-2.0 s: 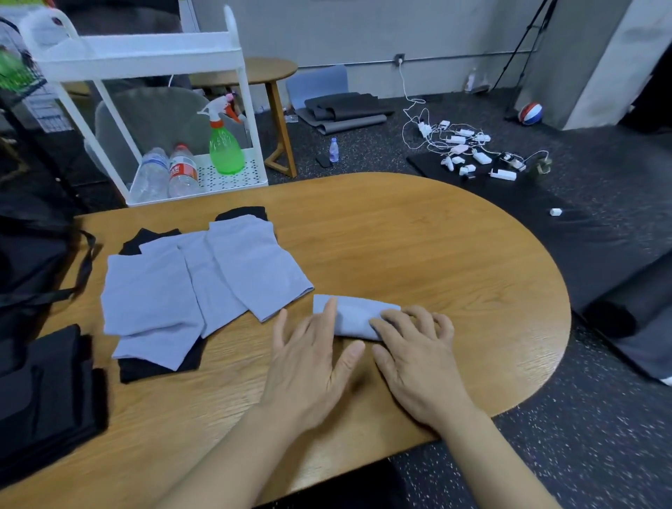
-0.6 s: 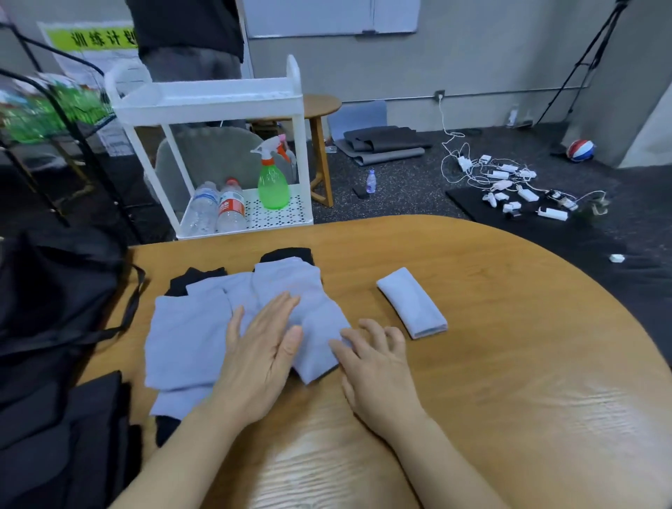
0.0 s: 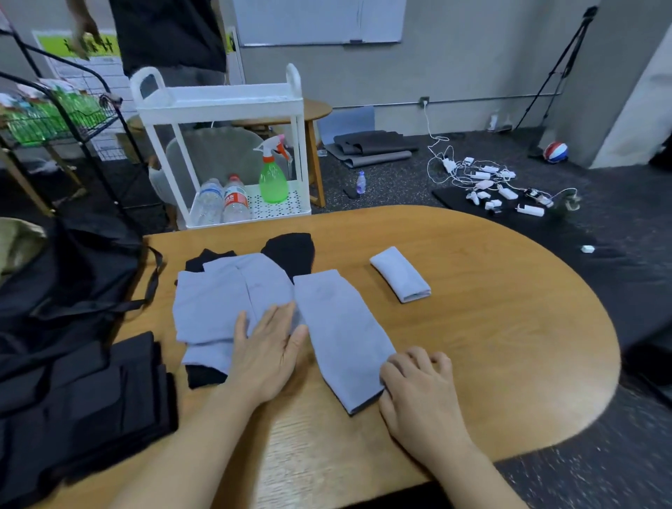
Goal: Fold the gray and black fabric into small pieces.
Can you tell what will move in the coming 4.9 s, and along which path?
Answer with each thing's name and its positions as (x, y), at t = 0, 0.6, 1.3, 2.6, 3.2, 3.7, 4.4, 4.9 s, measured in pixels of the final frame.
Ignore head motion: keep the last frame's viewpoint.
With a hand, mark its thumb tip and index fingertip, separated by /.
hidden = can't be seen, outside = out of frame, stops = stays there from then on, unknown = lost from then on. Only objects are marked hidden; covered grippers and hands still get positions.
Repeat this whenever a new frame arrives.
light gray fabric sleeve: (343, 336) (366, 391) (363, 386) (363, 386) (361, 378) (357, 361) stops
left hand: (301, 326)/(293, 298) (338, 346)/(329, 301) (356, 347)/(326, 300) (342, 417)/(324, 358) (343, 442)/(342, 449) (326, 383)/(328, 401) (335, 383)/(330, 378) (311, 377)/(327, 368)
right hand: (391, 389)/(391, 391) (385, 331)/(377, 319) (354, 328)/(373, 295) (405, 412)/(407, 352) (401, 464)/(382, 427) (386, 374)/(403, 398) (383, 371)/(400, 384) (411, 364)/(414, 375)

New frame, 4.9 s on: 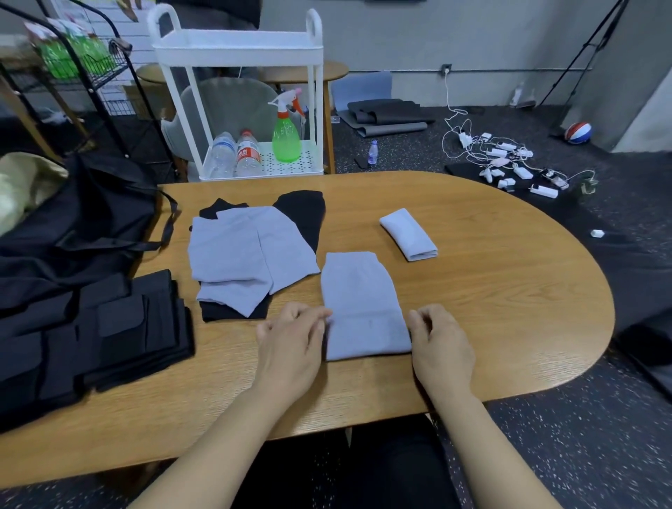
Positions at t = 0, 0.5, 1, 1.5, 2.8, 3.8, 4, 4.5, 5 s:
light gray fabric sleeve: (363, 305) (361, 304) (381, 306) (382, 308) (384, 307) (370, 306) (370, 303) stops
left hand: (319, 315)/(334, 309) (363, 361)/(350, 317) (346, 315)/(336, 288) (360, 307)/(357, 290) (375, 316)/(381, 301) (360, 328)/(348, 338) (364, 311)/(345, 333) (355, 293)/(336, 310) (331, 292)/(325, 299)
right hand: (413, 311)/(415, 321) (372, 350)/(387, 318) (366, 369)/(375, 355) (401, 305)/(393, 293) (415, 315)/(415, 315) (392, 344)/(393, 333) (395, 315)/(403, 335) (393, 297)/(401, 307) (419, 299)/(417, 310)

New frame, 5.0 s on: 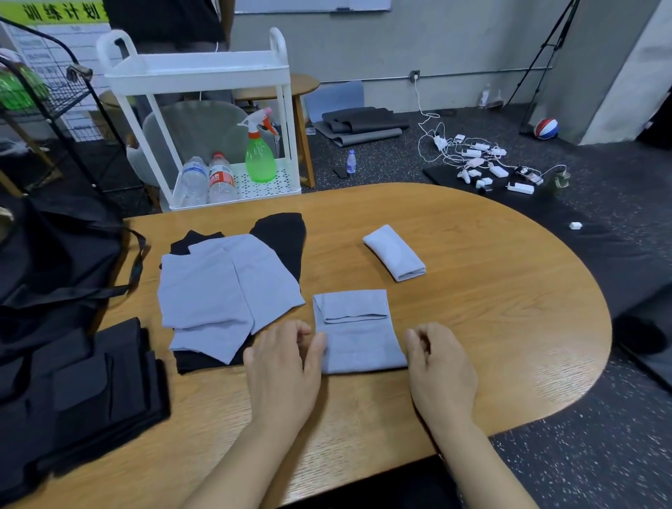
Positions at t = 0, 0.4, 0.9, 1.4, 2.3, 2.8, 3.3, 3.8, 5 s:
light gray fabric sleeve: (357, 332) (356, 329) (356, 330) (354, 325) (356, 317) (355, 312) (357, 318) (363, 308) (375, 253)
left hand: (317, 329)/(311, 337) (346, 378)/(336, 345) (348, 366)/(342, 369) (344, 343)/(340, 341) (321, 295)/(307, 284) (353, 316)/(344, 285) (342, 330)/(330, 295) (363, 321)/(352, 302) (364, 239)/(370, 242)
right hand: (412, 328)/(411, 339) (367, 366)/(384, 345) (375, 383)/(374, 340) (379, 340)/(365, 330) (389, 295)/(397, 282) (360, 332)/(362, 308) (372, 333)/(379, 293) (396, 340)/(388, 328) (379, 286)/(376, 274)

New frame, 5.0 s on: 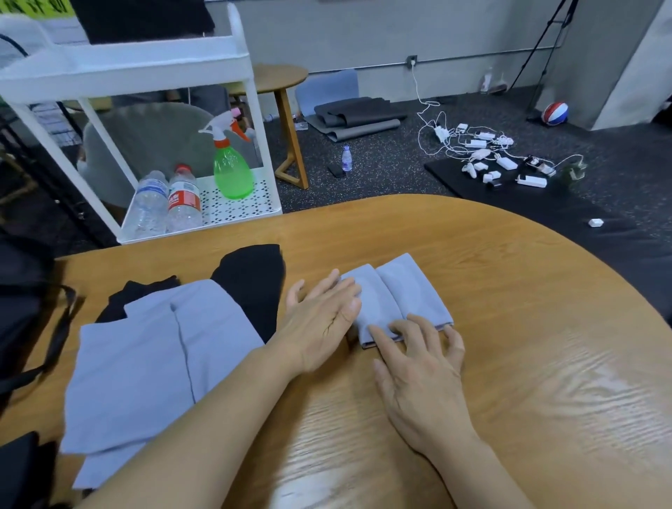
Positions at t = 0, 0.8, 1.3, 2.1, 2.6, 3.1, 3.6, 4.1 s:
light gray fabric sleeve: (126, 386) (126, 386) (208, 439) outside outside stops
left hand: (355, 297)/(365, 288) outside/(67, 358) (11, 475)/(95, 387) outside/(308, 405) (346, 482)/(329, 381) (332, 459)/(318, 365) outside/(322, 431) outside/(298, 426)
right hand: (379, 360)/(374, 336) (154, 462)/(162, 435) (259, 409)/(243, 408) (425, 504)/outside (353, 496)/(353, 375) (371, 435)/(389, 361) outside/(382, 433) outside/(400, 426)

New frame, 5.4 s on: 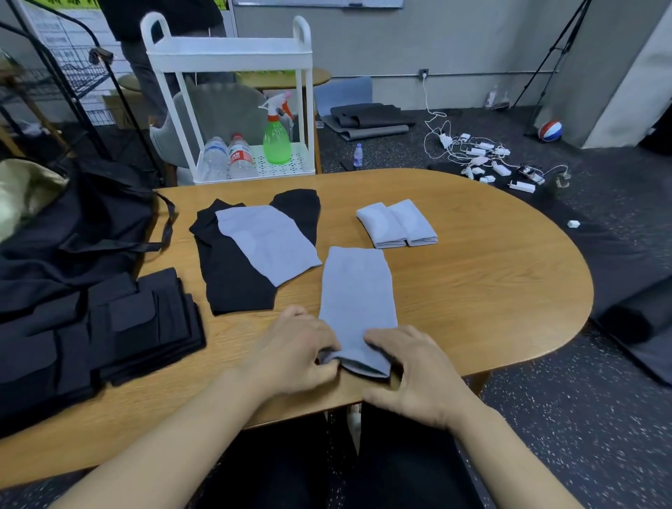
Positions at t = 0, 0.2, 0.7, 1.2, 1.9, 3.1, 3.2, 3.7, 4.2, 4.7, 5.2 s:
light gray fabric sleeve: (358, 310) (360, 298) (364, 290) (363, 288) (365, 286) (386, 290) (382, 286) (394, 284) (385, 289) (371, 298) (369, 299)
left hand: (336, 357)/(328, 359) (342, 326)/(334, 341) (341, 293)/(327, 318) (343, 297)/(329, 313) (373, 334)/(361, 295) (369, 290)/(355, 258) (385, 308)/(373, 289) (387, 303)/(376, 301) (363, 301)/(366, 291) (368, 327)/(348, 305) (365, 361)/(359, 346)
right hand: (365, 387)/(360, 336) (372, 338)/(379, 341) (388, 303)/(398, 323) (390, 297)/(401, 307) (373, 330)/(382, 312) (393, 302)/(388, 291) (400, 286)/(394, 281) (414, 296)/(416, 298) (397, 314)/(406, 324) (385, 313)/(384, 303) (384, 334)/(384, 308)

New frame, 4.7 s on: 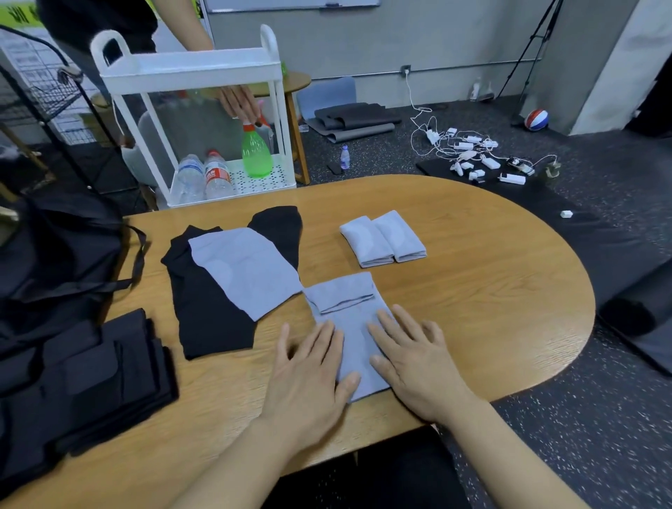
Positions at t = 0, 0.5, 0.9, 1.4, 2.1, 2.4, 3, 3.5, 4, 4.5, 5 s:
light gray fabric sleeve: (355, 334) (354, 338) (356, 327) (356, 323) (355, 321) (353, 318) (355, 320) (347, 312) (353, 314) (351, 304) (348, 309)
left hand: (354, 364)/(334, 335) (352, 405)/(346, 385) (340, 357)/(336, 364) (335, 323)/(325, 348) (315, 324)/(312, 324) (346, 354)/(346, 326) (341, 366)/(335, 341) (347, 369)/(338, 356) (341, 336)/(342, 335) (327, 306)/(314, 326) (316, 301)/(304, 291)
right hand: (372, 346)/(373, 329) (371, 373)/(371, 339) (372, 372)/(367, 353) (378, 325)/(386, 344) (400, 314)/(409, 328) (364, 352)/(367, 324) (380, 357)/(393, 321) (371, 353)/(359, 326) (376, 348)/(361, 332) (367, 293)/(367, 285) (365, 281)/(381, 271)

